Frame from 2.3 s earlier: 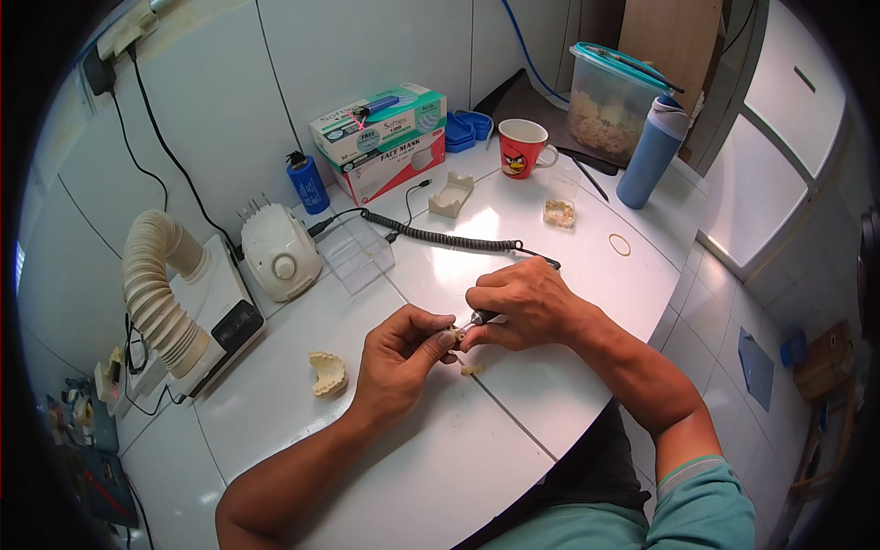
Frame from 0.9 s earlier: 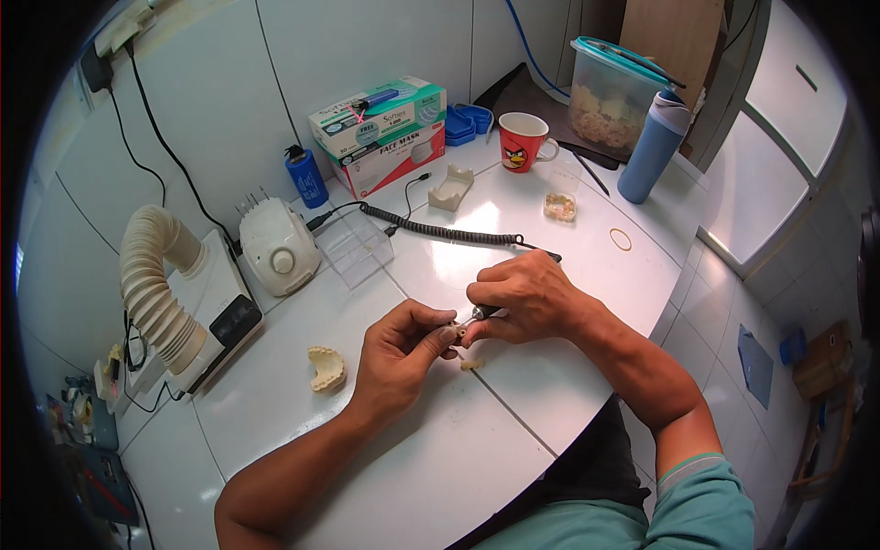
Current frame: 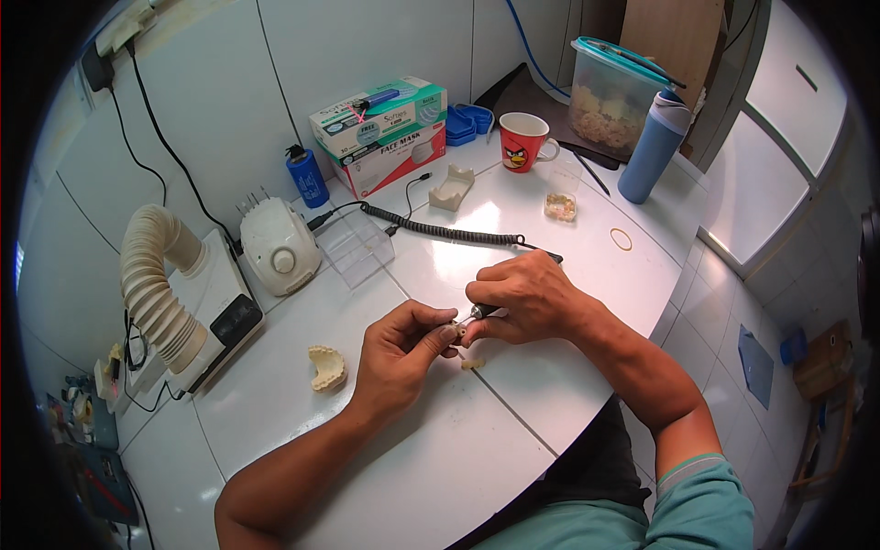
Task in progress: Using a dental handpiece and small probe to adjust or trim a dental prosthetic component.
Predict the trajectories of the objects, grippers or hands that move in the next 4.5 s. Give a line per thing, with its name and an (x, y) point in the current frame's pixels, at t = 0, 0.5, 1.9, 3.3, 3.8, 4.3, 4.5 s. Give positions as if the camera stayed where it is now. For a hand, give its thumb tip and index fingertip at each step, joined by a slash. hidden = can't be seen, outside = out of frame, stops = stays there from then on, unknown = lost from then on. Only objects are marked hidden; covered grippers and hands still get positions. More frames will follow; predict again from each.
right hand: (461, 341)/(493, 306) (463, 340)/(493, 306) (461, 323)/(497, 293) (461, 330)/(493, 297) (461, 328)/(492, 297) (458, 322)/(486, 299) (458, 321)/(486, 301)

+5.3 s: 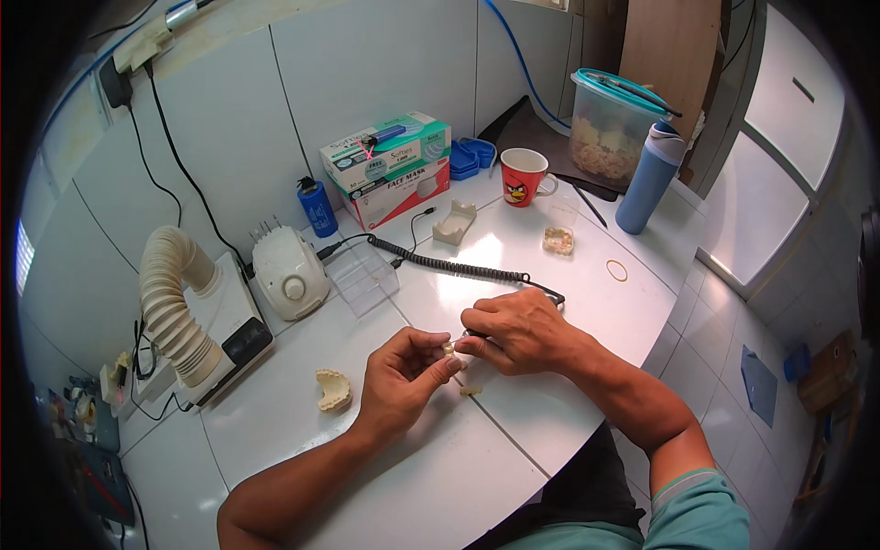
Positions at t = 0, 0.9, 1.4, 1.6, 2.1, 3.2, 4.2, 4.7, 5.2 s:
black corded dental handpiece: (474, 334) (456, 315) (462, 334) (461, 337) (461, 342) (461, 347) stops
small ivory dental bridge: (448, 349) (405, 350) (423, 347) (430, 353) stops
left hand: (455, 362)/(448, 341) (406, 354)/(400, 343) (422, 356)/(416, 341) (428, 361)/(425, 348) (431, 362)/(430, 347) (435, 370)/(425, 339) stops
right hand: (457, 347)/(484, 333) (448, 328)/(467, 312) (460, 342)/(476, 329) (460, 347)/(475, 333) (460, 352)/(473, 338) stops

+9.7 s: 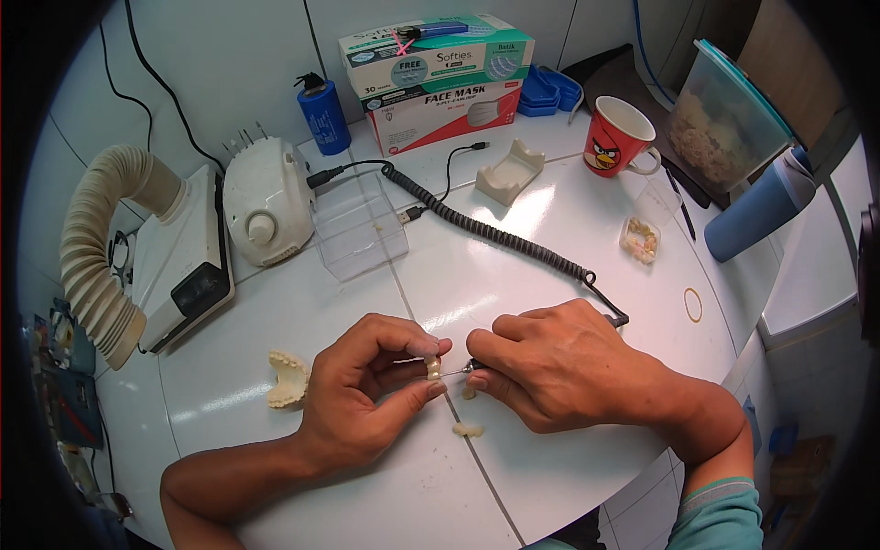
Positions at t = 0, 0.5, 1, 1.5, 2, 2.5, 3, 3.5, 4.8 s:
left hand: (434, 389)/(433, 349) (433, 389)/(432, 348) (434, 389)/(430, 348) (434, 392)/(433, 349) (433, 393)/(433, 350) (431, 387)/(433, 348) (425, 378)/(422, 355) (424, 379)/(420, 365) (423, 379)/(422, 364)

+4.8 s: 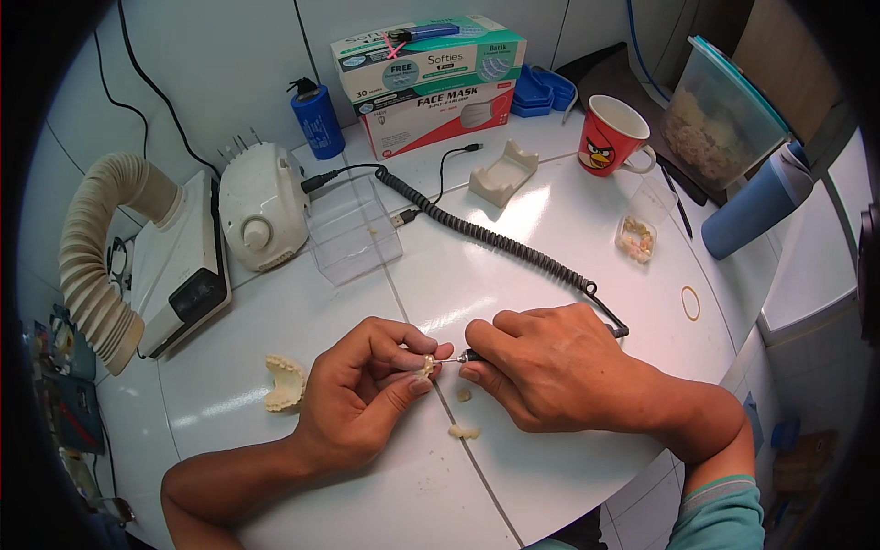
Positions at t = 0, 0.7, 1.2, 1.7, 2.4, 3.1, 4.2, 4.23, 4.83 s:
left hand: (419, 382)/(417, 366) (426, 392)/(421, 341) (420, 380)/(435, 336) (425, 385)/(434, 346) (428, 387)/(433, 353) (430, 384)/(431, 358) (420, 391)/(420, 371) (420, 392)/(420, 371) (431, 387)/(423, 364)
right hand: (468, 370)/(497, 352) (468, 365)/(499, 350) (471, 363)/(499, 347) (471, 365)/(499, 350) (469, 367)/(500, 352) (470, 376)/(499, 359) (459, 388)/(488, 364) (459, 389)/(488, 365) (467, 384)/(498, 365)

